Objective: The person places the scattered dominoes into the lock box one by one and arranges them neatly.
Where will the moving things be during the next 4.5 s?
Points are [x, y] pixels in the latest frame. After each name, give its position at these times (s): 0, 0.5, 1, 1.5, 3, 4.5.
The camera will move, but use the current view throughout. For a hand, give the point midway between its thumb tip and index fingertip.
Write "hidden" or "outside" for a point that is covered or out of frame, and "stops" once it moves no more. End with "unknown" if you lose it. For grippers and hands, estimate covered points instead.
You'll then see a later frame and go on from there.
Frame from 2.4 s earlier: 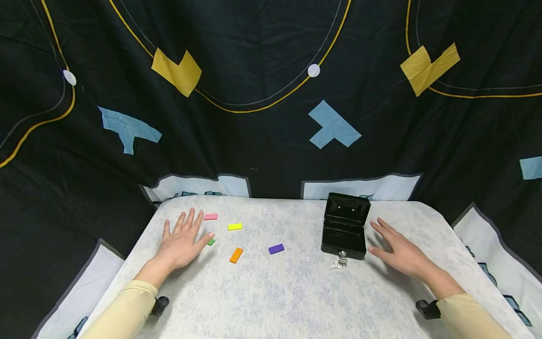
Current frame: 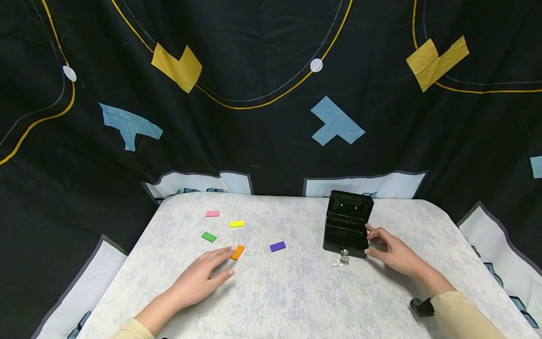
left hand: [228, 259] [206, 241] [199, 234] [201, 237] [200, 239] [205, 237]

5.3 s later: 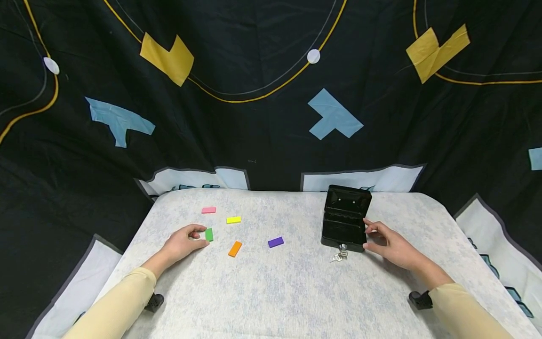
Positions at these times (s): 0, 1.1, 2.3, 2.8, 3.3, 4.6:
green domino: [209, 234] [209, 235] [209, 234] [233, 219] [278, 213] [339, 223]
left hand: [202, 234] [202, 233] [202, 234] [226, 218] [270, 213] [331, 222]

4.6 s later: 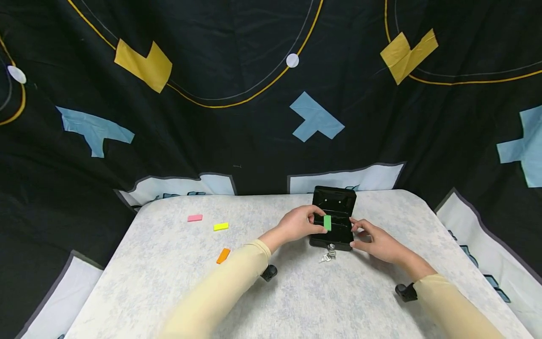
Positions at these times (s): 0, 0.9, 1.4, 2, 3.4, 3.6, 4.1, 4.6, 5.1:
green domino: [327, 223] [342, 228] [344, 231] [342, 233] [346, 234] stops
left hand: [318, 223] [333, 226] [335, 230] [334, 231] [336, 232] [336, 232] [338, 230] [336, 222] [304, 220]

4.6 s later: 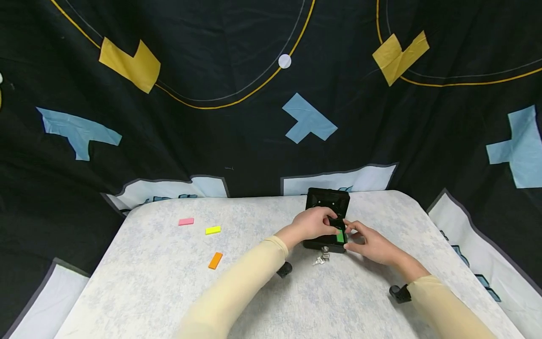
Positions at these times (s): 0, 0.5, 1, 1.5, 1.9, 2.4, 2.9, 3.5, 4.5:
left hand: [330, 224] [298, 222] [256, 225] [230, 231] [220, 235] [214, 239] [212, 250] [210, 256] [209, 258]

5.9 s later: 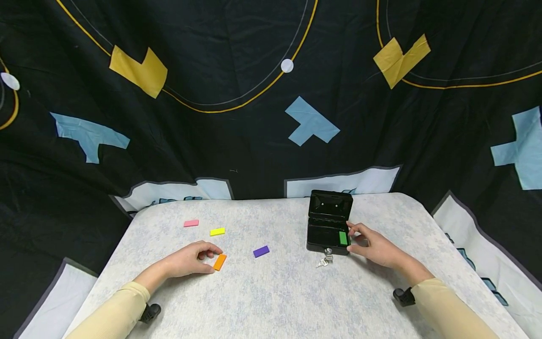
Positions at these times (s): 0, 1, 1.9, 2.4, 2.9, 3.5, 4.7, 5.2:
orange domino: [219, 263] [219, 263] [220, 263] [220, 263] [220, 263] [220, 264] [232, 246] [244, 241]
left hand: [213, 260] [213, 260] [213, 261] [213, 261] [213, 261] [213, 262] [223, 247] [235, 240]

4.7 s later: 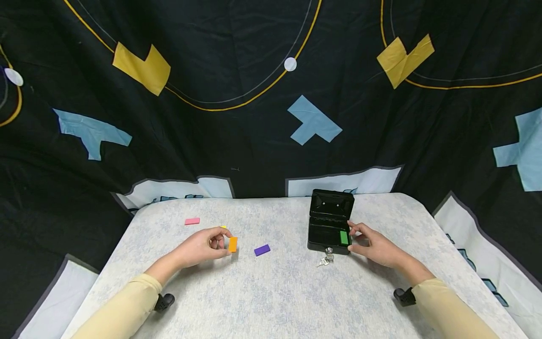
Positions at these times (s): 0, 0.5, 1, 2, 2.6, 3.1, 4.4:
orange domino: [233, 245] [245, 239] [256, 235] [291, 232] [308, 232] [316, 229] [338, 230]
left hand: [224, 246] [236, 239] [247, 235] [282, 232] [297, 231] [307, 229] [329, 228]

